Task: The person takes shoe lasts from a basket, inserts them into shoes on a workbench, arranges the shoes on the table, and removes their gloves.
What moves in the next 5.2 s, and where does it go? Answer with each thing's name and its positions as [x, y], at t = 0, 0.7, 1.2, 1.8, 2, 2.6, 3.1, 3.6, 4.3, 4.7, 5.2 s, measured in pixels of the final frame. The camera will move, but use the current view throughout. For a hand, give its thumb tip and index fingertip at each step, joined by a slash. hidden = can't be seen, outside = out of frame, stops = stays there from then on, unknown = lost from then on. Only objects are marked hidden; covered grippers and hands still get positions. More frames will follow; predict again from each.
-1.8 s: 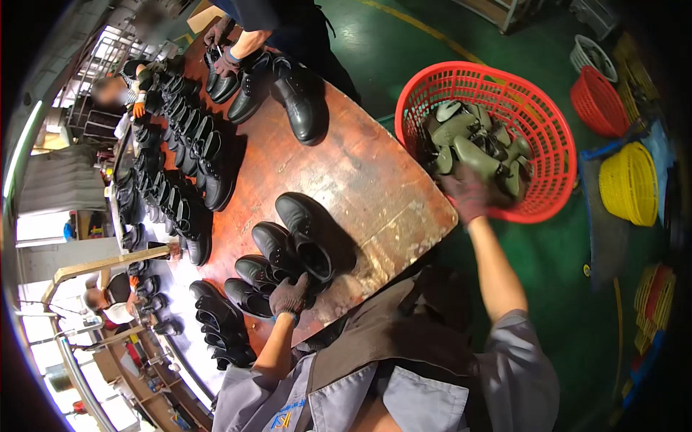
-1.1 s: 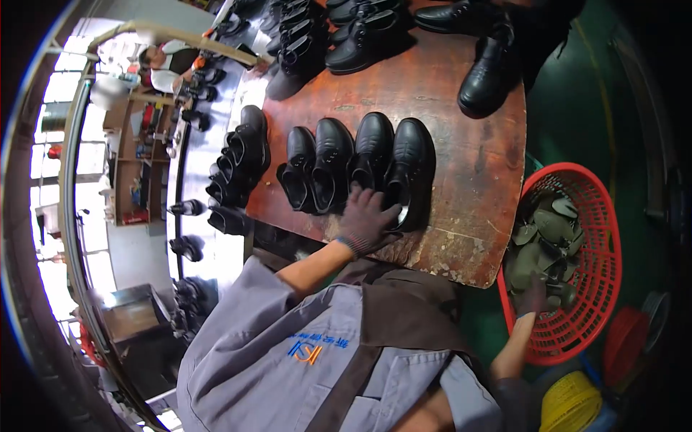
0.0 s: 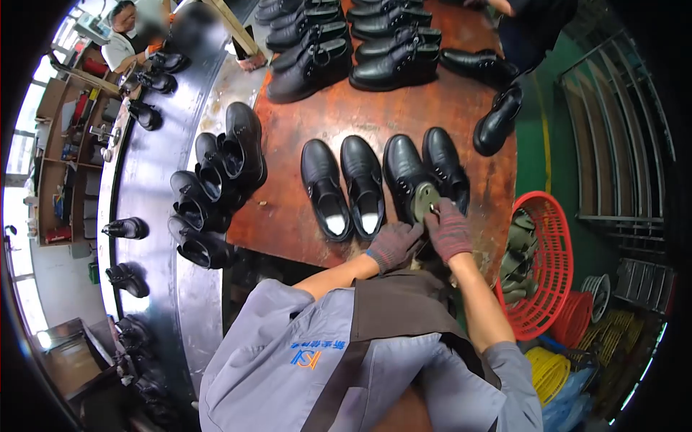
black leather shoe: [408, 178] [414, 185] [412, 179] [408, 180] [408, 180] [414, 180] [410, 183] [404, 172] [410, 167] stops
green plastic shoe last: [425, 202] [446, 251] [453, 249] [427, 209] [422, 207] [431, 196] [427, 203] hidden hidden hidden hidden
green plastic shoe last: hidden hidden hidden hidden hidden hidden hidden hidden hidden [501, 284] [486, 286]
thin metal shoehorn: hidden hidden hidden hidden hidden [512, 202] [436, 203] hidden hidden hidden hidden
left hand: [421, 244]/[418, 229] [438, 264]/[420, 252] [427, 233]/[407, 208] [450, 277]/[443, 262] [451, 285]/[439, 270] [431, 239]/[435, 235] [444, 242]/[442, 237] [458, 236]/[457, 216] [452, 224]/[460, 214] [457, 225]/[465, 217] [453, 224]/[467, 214]
right hand: [426, 213]/[438, 200] [452, 240]/[460, 239] [455, 258]/[459, 227] [435, 191]/[432, 185] [432, 190]/[426, 185] [487, 211]/[482, 202] [443, 214]/[445, 213] [402, 188]/[418, 171] [509, 276]/[507, 277] [508, 263]/[504, 263] [498, 278]/[493, 282]

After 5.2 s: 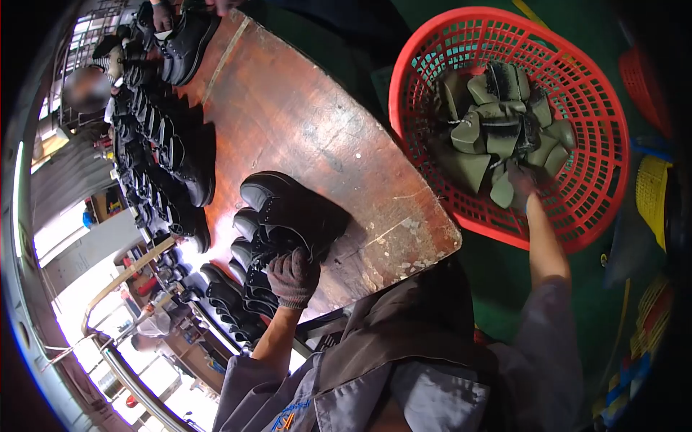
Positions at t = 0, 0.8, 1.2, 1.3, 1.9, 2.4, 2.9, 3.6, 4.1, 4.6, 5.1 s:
black leather shoe: [283, 203] [283, 215] [266, 218] [262, 220] [262, 217] [256, 237] [252, 243] [252, 243] [267, 225] [259, 226] [287, 226]
green plastic shoe last: [504, 186] [355, 296] [277, 253] [272, 251] [311, 246] [340, 243] [327, 280] [257, 266] [271, 272] [282, 274] [294, 276]
thin metal shoehorn: hidden hidden [288, 228] [284, 229] hidden hidden hidden hidden hidden hidden [296, 318]
left hand: [311, 259]/[301, 249] [305, 267]/[300, 263] [303, 273]/[301, 267] [302, 275]/[301, 270] [302, 266]/[301, 266] [299, 272]/[297, 267] [327, 298]/[327, 277] [267, 282]/[265, 270] [244, 220]/[254, 222] [243, 218]/[262, 215] [272, 223]/[280, 216]
right hand: [509, 165]/[510, 173] [410, 272]/[400, 311] [279, 246]/[295, 227] [282, 259]/[292, 226] [280, 226]/[268, 198] [340, 249]/[347, 211] [335, 251]/[338, 226] [262, 256]/[266, 228] [300, 351]/[319, 348] [274, 263]/[282, 254] [300, 333]/[308, 325]

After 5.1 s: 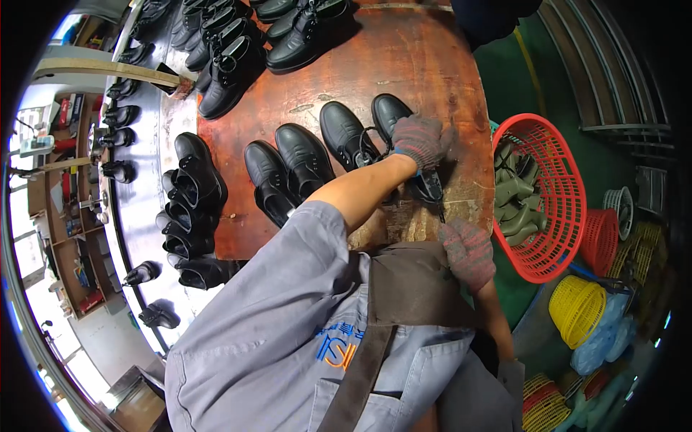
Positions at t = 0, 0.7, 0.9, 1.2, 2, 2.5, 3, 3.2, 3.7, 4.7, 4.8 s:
black leather shoe: [405, 146] [397, 128] [398, 133] [402, 136] [410, 144] [402, 135] [399, 125] stops
green plastic shoe last: [429, 184] [421, 156] [418, 160] [422, 164] [427, 172] [423, 162] [420, 143] stops
green plastic shoe last: hidden hidden hidden hidden hidden hidden hidden hidden [517, 201] [317, 238] [295, 238]
thin metal shoehorn: [442, 217] hidden hidden hidden hidden hidden hidden hidden hidden [352, 247] [312, 238]
left hand: [451, 134]/[436, 134] [406, 148]/[408, 137] [410, 152]/[407, 139] [403, 163]/[402, 150] [409, 171]/[401, 166] [388, 171]/[384, 166] [495, 207]/[502, 186] [504, 183]/[507, 161] [505, 182]/[502, 162] [295, 232]/[316, 220] [276, 226]/[298, 219]
right hand: [444, 232]/[446, 229] [417, 175]/[426, 174] [412, 178]/[425, 178] [409, 186]/[421, 184] [418, 196]/[437, 169] [416, 187]/[439, 157] [504, 196]/[509, 193] [507, 170]/[515, 164] [540, 196]/[534, 191] [371, 250]/[365, 248] [324, 251]/[323, 248]

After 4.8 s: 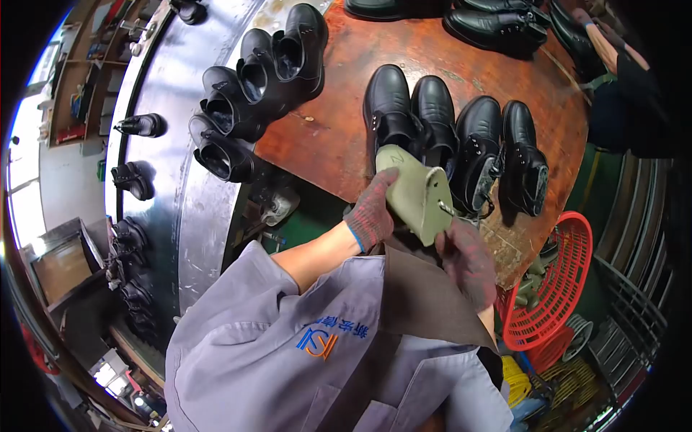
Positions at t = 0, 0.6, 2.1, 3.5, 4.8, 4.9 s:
black leather shoe: [388, 110] [385, 102] [392, 128] [397, 115] [395, 109] [395, 109]
green plastic shoe last: [415, 194] [378, 199] [399, 172] [406, 144] hidden hidden
left hand: [395, 168]/[413, 175] [374, 144]/[365, 150] [436, 123]/[422, 123] [428, 168]/[429, 130] [547, 258]/[554, 246] [549, 260]/[554, 247]
right hand: [456, 231]/[450, 227] [392, 135]/[395, 136] [403, 249]/[411, 242] [499, 252]/[506, 241] [497, 282]/[497, 277] [499, 281]/[498, 278]

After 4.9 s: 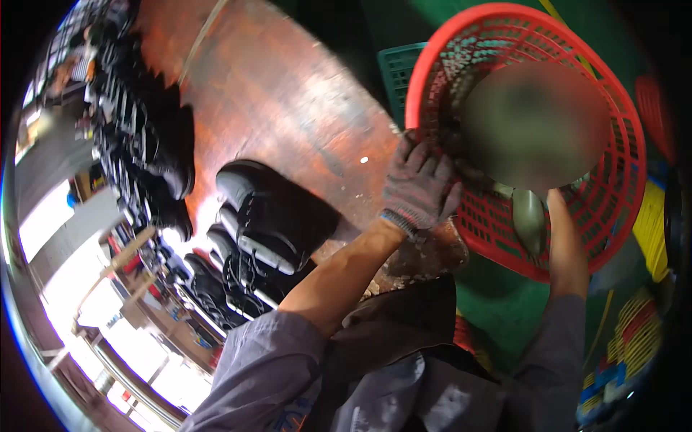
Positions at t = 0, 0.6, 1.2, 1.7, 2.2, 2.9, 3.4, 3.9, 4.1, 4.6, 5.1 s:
black leather shoe: [244, 256] [244, 256] [244, 256] [231, 256] [233, 262] [233, 276] [233, 276] [221, 276] [213, 281] [234, 284] [223, 290]
green plastic shoe last: hidden [369, 325] [248, 351] [244, 330] [238, 290] [309, 298] [296, 317] [232, 310] [237, 311] [251, 315] [233, 309]
left hand: [460, 190]/[448, 159] [305, 340]/[373, 299] [234, 341]/[247, 344] [252, 323]/[250, 316] [257, 317]/[258, 314] [306, 316]/[311, 294] [293, 348]/[293, 317] [234, 318]/[221, 298] [206, 316]/[215, 304] [217, 297]/[225, 287] [237, 299]/[228, 287]
right hand: [521, 183]/[518, 179] [403, 360]/[398, 352] [259, 370]/[235, 350] [242, 346]/[246, 330] [241, 296]/[216, 275] [304, 305]/[299, 291] [293, 328]/[302, 304] [237, 319]/[233, 311] [231, 318]/[231, 311] [246, 351]/[248, 348] [233, 336]/[243, 331]

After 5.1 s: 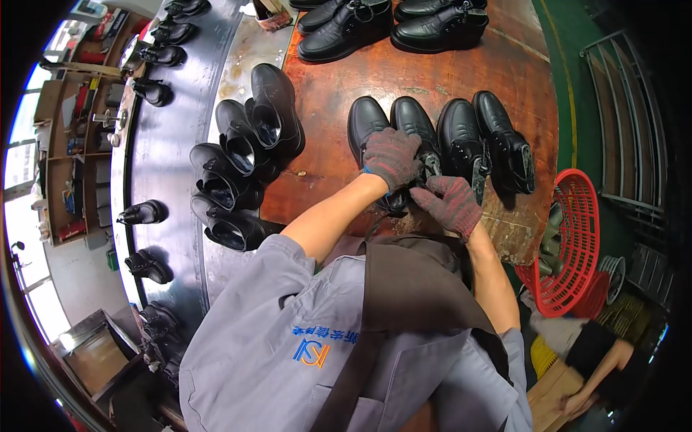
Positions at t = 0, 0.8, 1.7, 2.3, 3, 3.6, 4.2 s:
black leather shoe: [369, 135] [379, 154] [418, 190] [407, 197] stops
black leather shoe: [416, 140] [420, 147] [438, 155] [435, 165] stops
black leather shoe: [464, 146] [464, 146] [472, 124] [468, 113] [466, 115] [405, 77] [333, 19]
black leather shoe: [503, 141] [503, 141] [495, 108] [491, 101] [488, 98] [404, 51] [323, 2]
green plastic shoe last: [479, 178] hidden [496, 142] [502, 135] [502, 135] [434, 79] [356, 2]
green plastic shoe last: [527, 167] [527, 167] [524, 127] [524, 119] [521, 113] [432, 43] outside
green plastic shoe last: [401, 189] [399, 176] [455, 192] hidden hidden hidden hidden
green plastic shoe last: [430, 167] [433, 181] [474, 171] [478, 165] [478, 165] [478, 165] hidden
black leather shoe: [344, 35] [344, 35] [344, 35] [350, 24] outside outside outside
black leather shoe: [335, 14] [335, 14] [335, 14] [343, 1] outside outside outside
left hand: [415, 163]/[411, 144] [371, 157]/[375, 128] [424, 205]/[424, 163] [365, 34]/[325, 6] outside [418, 115]/[403, 68] [359, 35]/[321, 8]
right hand: [412, 194]/[425, 200] [447, 192]/[474, 171] [500, 164]/[520, 145] [498, 158]/[519, 134] [496, 151]/[513, 128] [443, 94]/[446, 75] [372, 12]/outside

